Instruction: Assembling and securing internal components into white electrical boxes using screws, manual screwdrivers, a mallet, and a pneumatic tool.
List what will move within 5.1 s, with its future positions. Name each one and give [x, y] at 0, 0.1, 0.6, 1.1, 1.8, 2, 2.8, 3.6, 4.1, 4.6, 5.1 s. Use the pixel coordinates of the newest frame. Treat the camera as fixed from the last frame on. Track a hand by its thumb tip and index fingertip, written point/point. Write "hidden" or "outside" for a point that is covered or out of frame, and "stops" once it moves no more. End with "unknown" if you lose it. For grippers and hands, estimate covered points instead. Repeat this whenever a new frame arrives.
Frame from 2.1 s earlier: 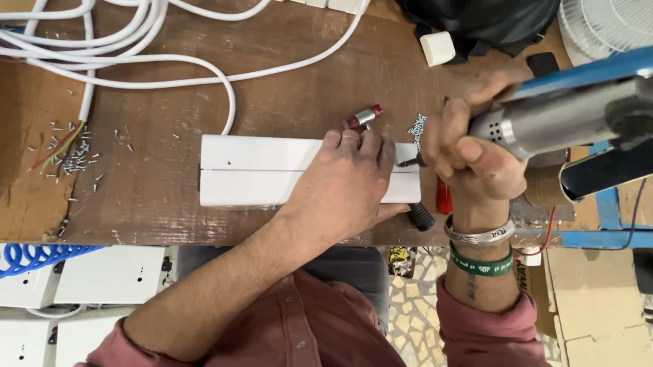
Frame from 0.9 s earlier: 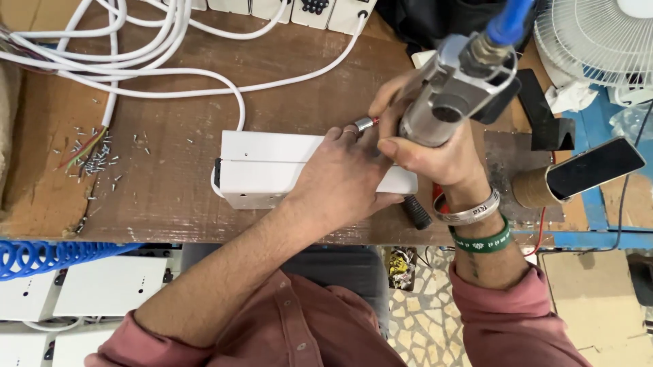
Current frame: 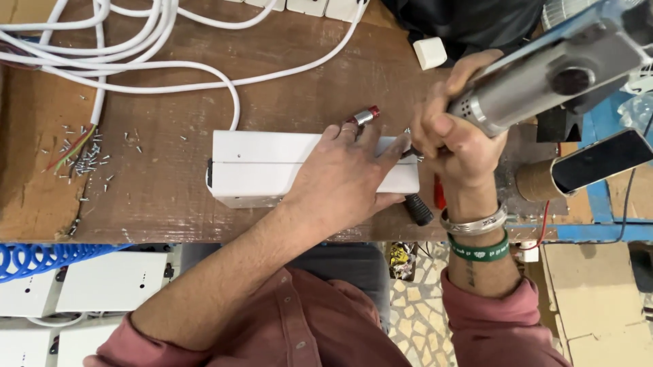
silver pneumatic screwdriver with blue hose: [531, 87] [536, 82] [484, 109] [605, 134] [486, 181] stops
left hand: [400, 204]/[400, 135] [400, 204]/[400, 136] [398, 202]/[383, 146] [399, 182]/[393, 147] [394, 131]/[388, 130] [390, 143]/[385, 137] [385, 130]/[385, 130] [380, 125]/[379, 125] [384, 136]/[385, 134] [386, 137]/[384, 134] [386, 144]/[387, 139]
right hand: [437, 121]/[458, 90] [444, 116]/[462, 85] [396, 142]/[419, 105] [540, 128]/[557, 115] [478, 192]/[505, 180] [481, 172]/[496, 163] [415, 165]/[417, 162] [402, 192]/[406, 185] [404, 188]/[408, 185] [404, 187]/[410, 182] [420, 200]/[427, 198]

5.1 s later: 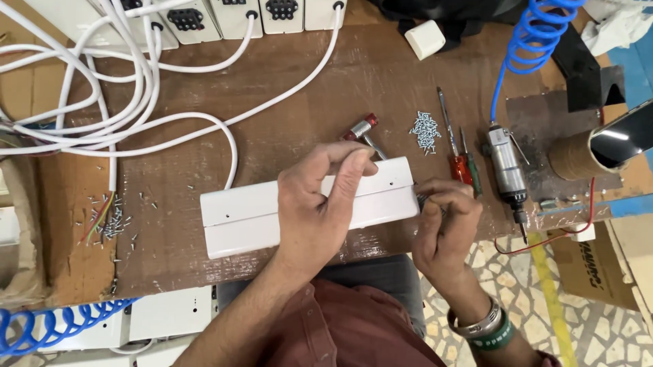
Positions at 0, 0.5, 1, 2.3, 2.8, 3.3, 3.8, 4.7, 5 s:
white rectangular electrical box: [309, 207] [309, 207] [309, 207] [316, 219] [312, 215] [312, 215] [302, 208] [292, 205] [292, 204]
left hand: [365, 162]/[368, 155] [153, 205]/[144, 196] [237, 207]/[229, 199] [228, 203]/[227, 192] [365, 242]/[365, 216] [360, 238]/[350, 189] [340, 200]/[304, 168] [344, 202]/[303, 168] [345, 202]/[305, 169]
right hand: [424, 206]/[431, 203] [438, 191]/[444, 182] [427, 187]/[435, 181] [439, 163]/[437, 158] [416, 214]/[413, 209] [445, 173]/[448, 164] [436, 143]/[436, 132] [396, 180]/[392, 167] [396, 185]/[390, 163]

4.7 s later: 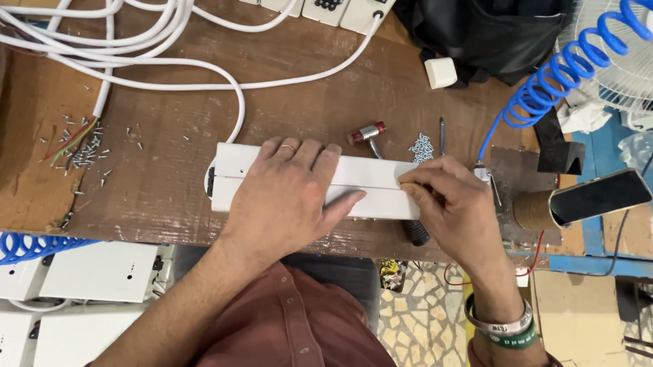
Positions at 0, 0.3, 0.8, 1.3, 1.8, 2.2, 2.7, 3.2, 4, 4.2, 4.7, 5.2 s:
left hand: [359, 195]/[323, 151] [359, 196]/[324, 153] [360, 195]/[325, 152] [359, 194]/[324, 153] [360, 192]/[326, 149] [389, 230]/[370, 165] [388, 228]/[370, 158] [387, 229]/[371, 156] [390, 227]/[374, 157] [390, 226]/[376, 155] [386, 229]/[370, 158] [387, 228]/[369, 156]

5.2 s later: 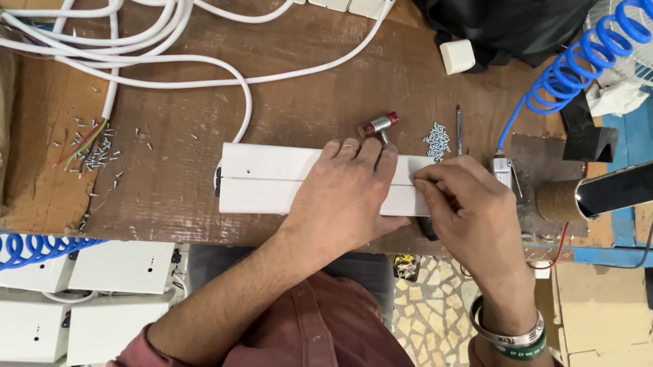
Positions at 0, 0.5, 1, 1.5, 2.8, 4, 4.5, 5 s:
white rectangular electrical box: [326, 181] [323, 182] [320, 184] [321, 185] [321, 179] [320, 180] [342, 183] [316, 191]
left hand: [399, 226]/[379, 151] [396, 222]/[381, 154] [398, 225]/[381, 151] [396, 224]/[382, 152] [405, 222]/[381, 147] [401, 223]/[377, 148] [372, 216]/[391, 197] [122, 136]/[116, 117]
right hand: [424, 183]/[426, 171] [417, 183]/[426, 172] [421, 183]/[427, 174] [420, 184]/[429, 174] [454, 186]/[445, 176] [456, 181]/[446, 182] [417, 196]/[410, 190] [429, 190]/[440, 182]

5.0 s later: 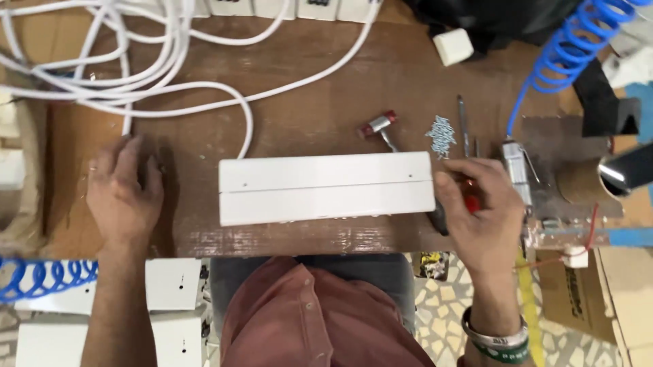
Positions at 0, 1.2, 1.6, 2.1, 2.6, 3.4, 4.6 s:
white rectangular electrical box: [326, 189] [353, 191] [352, 190] [354, 189] [354, 187] [350, 185] [339, 185]
left hand: [149, 157]/[142, 141] [335, 178]/[310, 160] [334, 176]/[309, 163] [333, 170]/[308, 153] [333, 169]/[310, 148] [331, 169]/[306, 154] [286, 157]/[277, 145]
right hand: [440, 176]/[452, 166] [435, 178]/[438, 152] [432, 173]/[437, 158] [438, 175]/[437, 152] [439, 175]/[440, 149] [438, 174]/[438, 149] [439, 154]/[422, 160]

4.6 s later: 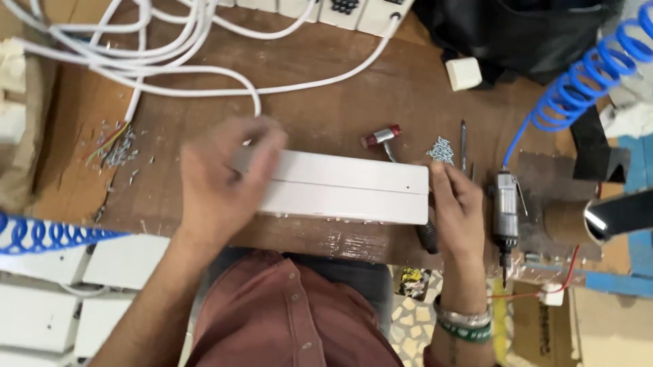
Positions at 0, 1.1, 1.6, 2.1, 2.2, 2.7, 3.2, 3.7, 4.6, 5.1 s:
white rectangular electrical box: [329, 187] [308, 198] [340, 176] [319, 182] [326, 180] [322, 176] [328, 178] [315, 195] [302, 195] [302, 196]
left hand: [284, 147]/[276, 135] [213, 167]/[222, 156] unknown
right hand: [427, 170]/[411, 174] [423, 182]/[388, 164] [451, 171]/[410, 151] [448, 171]/[404, 152] [453, 169]/[409, 147] [458, 134]/[459, 128] [441, 128]/[444, 129] [431, 198]/[428, 189] [405, 202]/[406, 189] [404, 207]/[403, 190]

